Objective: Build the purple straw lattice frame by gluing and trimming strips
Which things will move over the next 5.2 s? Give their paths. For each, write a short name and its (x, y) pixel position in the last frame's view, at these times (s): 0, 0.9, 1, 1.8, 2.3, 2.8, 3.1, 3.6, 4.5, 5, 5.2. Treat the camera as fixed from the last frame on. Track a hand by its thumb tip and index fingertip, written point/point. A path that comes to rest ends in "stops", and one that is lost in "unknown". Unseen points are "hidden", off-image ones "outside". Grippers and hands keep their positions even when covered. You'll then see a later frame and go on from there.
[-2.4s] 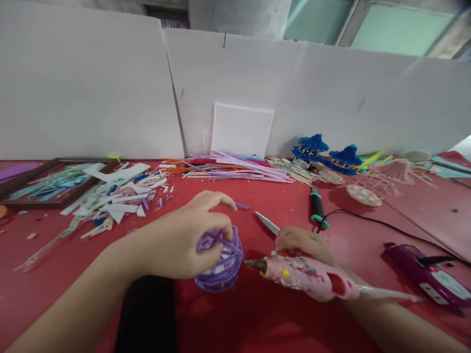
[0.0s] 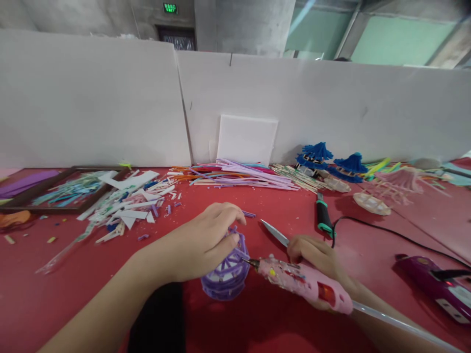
purple straw lattice frame: (224, 269) (226, 266) (226, 267) (225, 267) (225, 264) (227, 261) (222, 257) (227, 257) (234, 263) stops
pink hot glue gun: (305, 282) (305, 281) (306, 281) (315, 287) (318, 256) (316, 232) (312, 233) (299, 230) (288, 224) (286, 220) (286, 220)
short purple straw strip: (231, 248) (232, 253) (232, 252) (232, 254) (231, 250) (229, 248) (223, 244) (229, 245) (234, 252) (236, 254) (235, 259)
left hand: (235, 232)/(245, 229) (238, 246)/(244, 228) (237, 245)/(244, 228) (235, 243)/(240, 228) (243, 232)/(232, 218) (222, 271)/(214, 238) (203, 257)/(222, 224) (211, 260)/(219, 221) (214, 247)/(235, 234) (217, 238)/(243, 225) (216, 233)/(239, 230)
right hand: (292, 249)/(293, 267) (294, 251)/(293, 266) (293, 252)/(292, 267) (302, 261)/(290, 259) (300, 244)/(298, 235) (303, 236)/(300, 224) (299, 240)/(293, 227) (289, 238)/(281, 228) (293, 217)/(292, 224) (241, 227)/(239, 233) (241, 231)/(243, 236)

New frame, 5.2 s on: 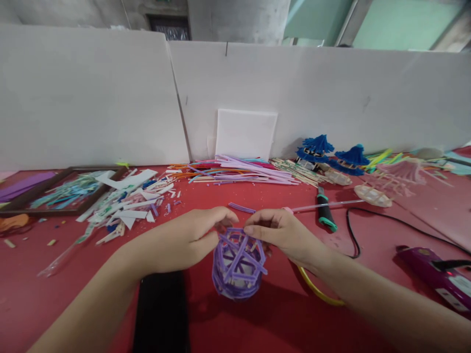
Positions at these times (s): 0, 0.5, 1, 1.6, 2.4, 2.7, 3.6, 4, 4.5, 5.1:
left hand: (217, 233)/(239, 229) (237, 249)/(244, 233) (239, 248)/(244, 232) (241, 249)/(245, 234) (233, 320)/(247, 216) (217, 270)/(245, 218) (236, 239)/(233, 203) (234, 239)/(234, 201) (233, 243)/(234, 204) (230, 246)/(236, 206)
right hand: (241, 230)/(244, 234) (242, 241)/(252, 244) (244, 243)/(251, 244) (244, 244)/(252, 244) (248, 238)/(253, 248) (254, 237)/(259, 251) (249, 237)/(258, 249) (249, 239)/(261, 252) (247, 240)/(260, 252) (247, 238)/(258, 247)

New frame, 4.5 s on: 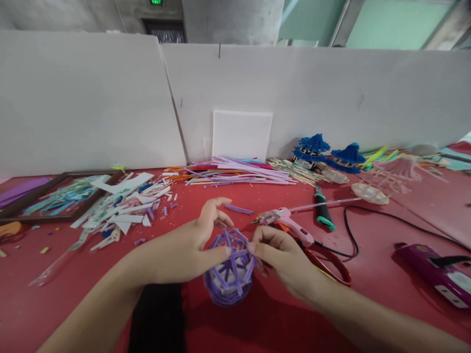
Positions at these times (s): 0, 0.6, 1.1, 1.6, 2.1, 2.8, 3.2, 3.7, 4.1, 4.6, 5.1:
pink hot glue gun: (284, 220) (284, 220) (281, 218) (300, 209) (306, 230) (297, 239) (297, 240) (298, 241) (300, 244) (299, 243) (299, 240)
short purple straw strip: (233, 254) (232, 256) (238, 250) (237, 251) (237, 251) (235, 252) (241, 251) stops
left hand: (229, 246)/(230, 206) (226, 250)/(232, 208) (231, 242)/(240, 244) (236, 252)/(240, 253) (237, 251)/(242, 253) (238, 252)/(244, 256) (237, 239)/(244, 227) (238, 237)/(243, 224) (238, 238)/(244, 229) (239, 238)/(246, 231) (240, 242)/(244, 230)
right hand: (242, 243)/(257, 254) (243, 241)/(255, 250) (286, 224)/(298, 234) (292, 221)/(304, 229) (294, 246)/(304, 244) (290, 250)/(300, 249) (289, 248)/(305, 249) (291, 249)/(299, 252) (294, 251)/(297, 256) (291, 251)/(301, 255) (293, 250)/(296, 255)

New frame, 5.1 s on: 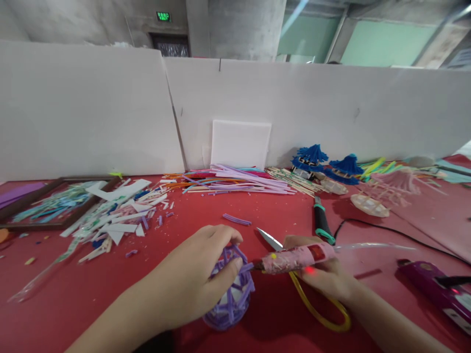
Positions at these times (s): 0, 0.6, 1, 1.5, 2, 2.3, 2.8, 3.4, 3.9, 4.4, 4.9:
purple straw lattice frame: (228, 291) (226, 291) (223, 290) (224, 286) (225, 284) (225, 282) (225, 283) (226, 284) (224, 283) (222, 283) (219, 287)
pink hot glue gun: (298, 258) (296, 258) (287, 205) (272, 221) stops
short purple straw strip: (239, 270) (238, 273) (226, 274) (226, 274) (225, 276) (225, 275) (225, 274) (231, 272) (231, 272) (222, 275) (220, 296)
left hand: (237, 258)/(241, 244) (234, 260)/(239, 246) (225, 234)/(228, 228) (217, 331)/(206, 237) (238, 324)/(212, 246) (238, 326)/(213, 245) (233, 340)/(208, 246) outside/(225, 273) outside/(226, 273) (230, 316)/(210, 248) (228, 314)/(209, 262)
right hand: (292, 268)/(296, 273) (292, 268)/(293, 267) (288, 221)/(301, 227) (270, 253)/(261, 255) (256, 268)/(253, 277) (257, 266)/(254, 276) (257, 267)/(257, 279) (256, 267)/(256, 276) (255, 267)/(258, 277) (248, 280)/(252, 285) (250, 322)/(237, 291)

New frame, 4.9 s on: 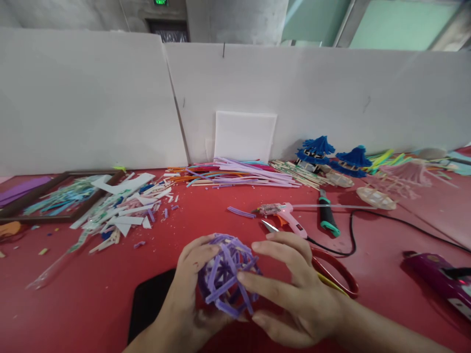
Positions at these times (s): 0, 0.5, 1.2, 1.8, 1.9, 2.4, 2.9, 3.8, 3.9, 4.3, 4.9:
purple straw lattice frame: (227, 276) (226, 275) (230, 270) (230, 271) (230, 270) (231, 271) (230, 272) (229, 278) (229, 278) (230, 279) (233, 283)
short purple straw strip: (227, 284) (224, 276) (231, 264) (232, 265) (231, 264) (231, 263) (231, 264) (231, 270) (231, 270) (231, 271) (235, 273)
right hand: (258, 308)/(245, 279) (251, 289)/(245, 275) (268, 269)/(249, 245) (263, 279)/(252, 260) (262, 279)/(252, 260) (261, 276)/(251, 260) (266, 271)/(254, 257) (266, 277)/(253, 263) stops

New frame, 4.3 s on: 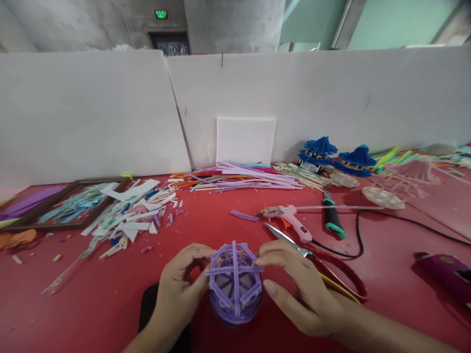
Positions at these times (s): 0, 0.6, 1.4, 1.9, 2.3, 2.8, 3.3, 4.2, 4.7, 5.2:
short purple straw strip: (235, 275) (240, 277) (242, 269) stops
short purple straw strip: (245, 215) (245, 215) (236, 215) (223, 203) (223, 226) (234, 241) (238, 258) (240, 261) (241, 262) (243, 264)
left hand: (213, 263)/(220, 263) (221, 263)/(220, 270) (218, 265)/(215, 262) (211, 269)/(216, 258) (214, 243)/(213, 227) (215, 237)/(215, 246) (212, 243)/(216, 250) (210, 246)/(216, 256) (206, 246)/(214, 258) (213, 258)/(215, 270)
right hand: (272, 281)/(258, 266) (271, 279)/(257, 265) (234, 217)/(232, 208) (226, 203)/(219, 205) (235, 221)/(231, 228) (258, 246)/(250, 252) (272, 276)/(257, 276) (280, 269)/(264, 276) (281, 268)/(266, 276) (283, 263)/(268, 268)

